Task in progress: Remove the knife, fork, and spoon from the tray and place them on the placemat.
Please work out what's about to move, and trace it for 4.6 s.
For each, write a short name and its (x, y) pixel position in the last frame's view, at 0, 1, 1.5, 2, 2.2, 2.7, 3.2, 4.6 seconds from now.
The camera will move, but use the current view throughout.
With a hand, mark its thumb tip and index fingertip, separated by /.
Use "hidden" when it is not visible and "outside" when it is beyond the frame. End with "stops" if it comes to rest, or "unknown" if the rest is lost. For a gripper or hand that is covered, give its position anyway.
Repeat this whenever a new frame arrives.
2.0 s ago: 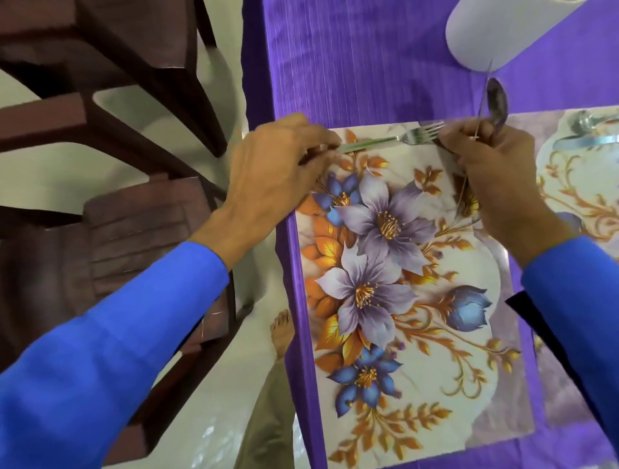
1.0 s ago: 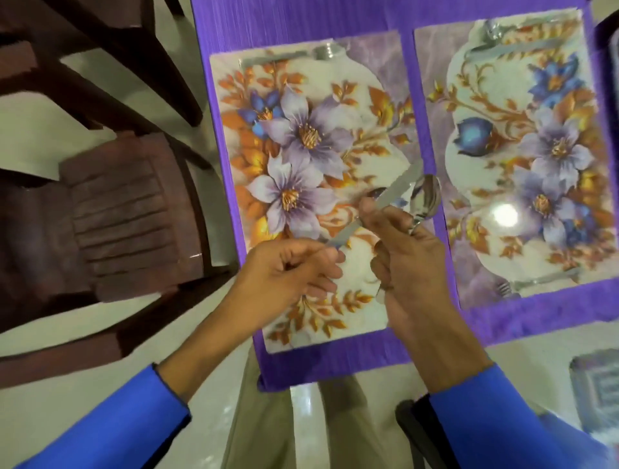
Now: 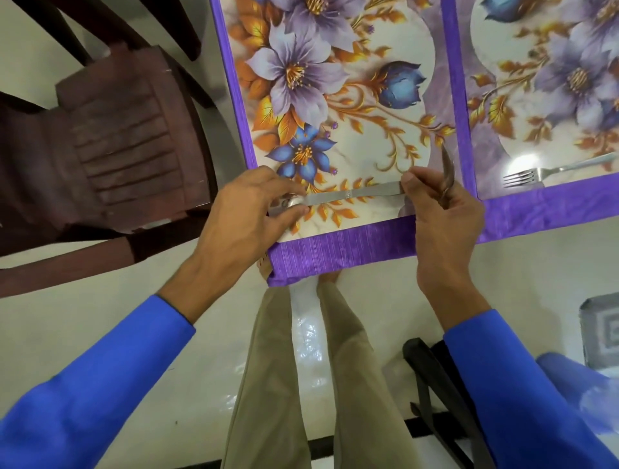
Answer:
steel spoon: (445, 189) (358, 223) (353, 212) (348, 216) (350, 221) stops
left hand: (306, 211)/(296, 186) (300, 253)/(294, 231) (311, 245)/(301, 222) (300, 237)/(290, 214) (280, 223)/(272, 207) (279, 220)/(271, 202) (280, 222)/(271, 205) outside
right hand: (414, 175)/(419, 169) (369, 212)/(358, 216) (415, 190)/(415, 187) (406, 206)/(404, 209) (431, 192)/(430, 187) (416, 188)/(420, 174) (420, 188)/(423, 176) outside

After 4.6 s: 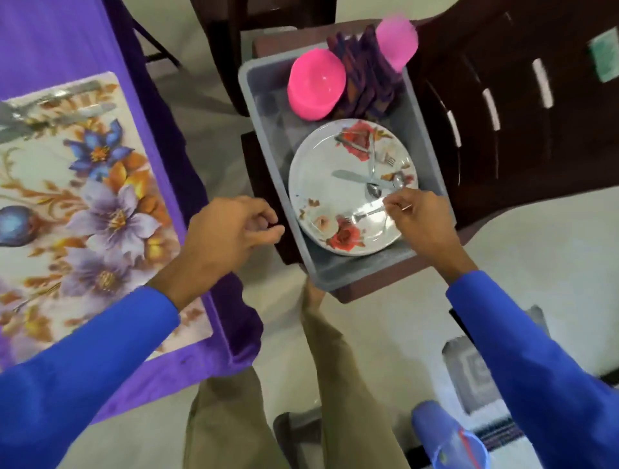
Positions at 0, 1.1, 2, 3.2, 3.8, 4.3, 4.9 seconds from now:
steel fork: (368, 214) (370, 208) (335, 161) outside outside hidden hidden
steel table knife: (360, 178) (444, 165) (365, 151) outside outside outside hidden
steel spoon: (373, 169) (373, 169) (354, 153) outside outside hidden hidden
left hand: (287, 227)/(276, 223) (359, 218)/(355, 204) (314, 185)/(313, 179) outside outside unknown
right hand: (391, 205)/(384, 203) (448, 147)/(440, 149) (365, 168)/(371, 169) outside outside unknown

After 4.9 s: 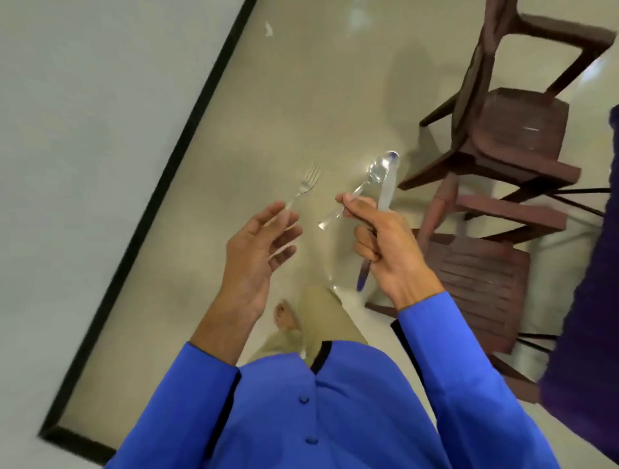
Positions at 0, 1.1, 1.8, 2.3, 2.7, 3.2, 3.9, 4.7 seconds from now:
steel fork: (298, 193) outside outside outside outside outside outside outside
steel table knife: (378, 220) outside outside outside outside outside outside outside
steel spoon: (356, 191) outside outside outside outside outside outside outside
left hand: (286, 216)/(286, 207) outside outside outside outside outside outside outside
right hand: (348, 201)/(340, 206) outside outside outside outside outside outside outside

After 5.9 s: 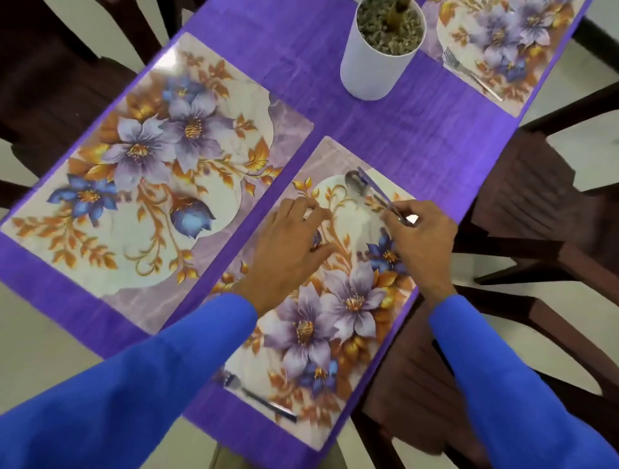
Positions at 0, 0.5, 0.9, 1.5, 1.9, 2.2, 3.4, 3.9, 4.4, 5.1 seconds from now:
steel table knife: (385, 197) (390, 179) (381, 201) (385, 208) (386, 208) (385, 206) (385, 206) (385, 206) (385, 207) (394, 190)
steel spoon: (375, 196) (380, 175) (381, 177) (381, 177) (381, 177) (381, 177) (400, 195) stops
left hand: (337, 243)/(327, 216) (339, 247)/(328, 217) (340, 245)/(328, 216) (342, 245)/(329, 216) (340, 244)/(328, 215) (339, 244)/(327, 215) (340, 243)/(328, 214) (342, 245)/(328, 216) (342, 247)/(328, 216) (137, 411)/(128, 394)
right hand: (390, 210)/(391, 206) (390, 189)/(396, 181) (386, 209)/(390, 200) (423, 233)/(428, 225) (431, 236)/(436, 230) (436, 216)/(442, 209) (411, 203)/(415, 195) (439, 252)/(450, 242) (431, 242)/(440, 232) (306, 427)/(311, 411)

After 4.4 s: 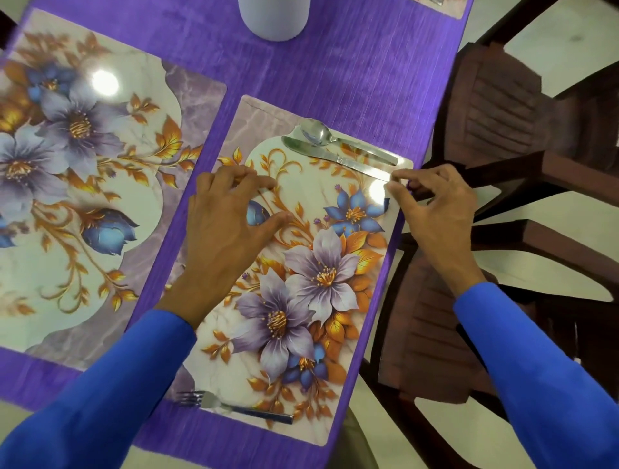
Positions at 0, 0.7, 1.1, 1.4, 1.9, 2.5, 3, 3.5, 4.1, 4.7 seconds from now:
steel fork: (234, 407) (234, 407) (242, 398) (244, 389) (242, 376) (242, 376) hidden hidden hidden hidden
steel table knife: (339, 160) (344, 137) (344, 137) (344, 137) (344, 137) (344, 137) hidden hidden hidden hidden
left hand: (293, 213)/(271, 183) (82, 462)/(66, 445) outside outside outside unknown
right hand: (394, 184)/(403, 169) (298, 420)/(300, 402) (274, 439)/(282, 421) (276, 435)/(284, 412) outside/(327, 424) outside unknown

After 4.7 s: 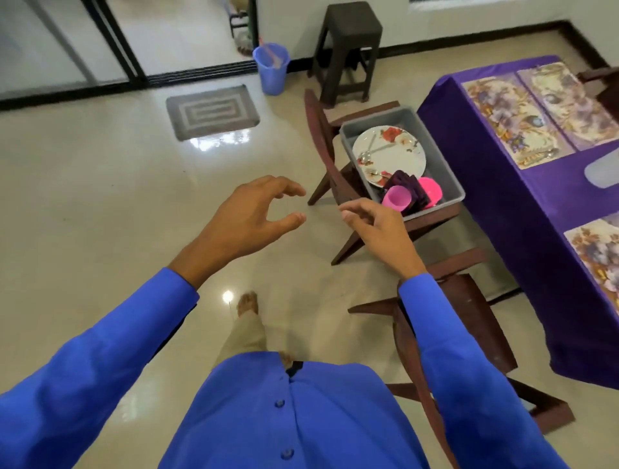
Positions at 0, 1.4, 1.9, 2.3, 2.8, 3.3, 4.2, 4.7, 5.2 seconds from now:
steel fork: hidden (378, 167) (378, 167) (378, 167) (378, 167) (378, 167) (376, 172) (386, 142) (427, 71)
steel table knife: (380, 149) (380, 149) (380, 153) (382, 161) (377, 153) (377, 154) (389, 176) (384, 141) (435, 88)
steel spoon: (369, 147) (369, 147) (366, 149) (364, 145) (375, 97) (384, 97) (375, 93) (379, 85) (407, 67)
left hand: (305, 216)/(303, 193) (354, 133)/(366, 132) (359, 141)/(365, 141) (357, 138)/(366, 137) (375, 96)/(373, 98) (372, 94)/(372, 95) (368, 106)/(371, 108) (371, 98)/(374, 101) (389, 73)/(390, 76)
right hand: (347, 216)/(342, 212) (393, 156)/(390, 140) (396, 158)/(394, 156) (390, 162)/(391, 156) (387, 158)/(384, 154) (382, 157)/(384, 155) (384, 172)/(383, 174) (381, 141)/(385, 143) (431, 72)/(425, 79)

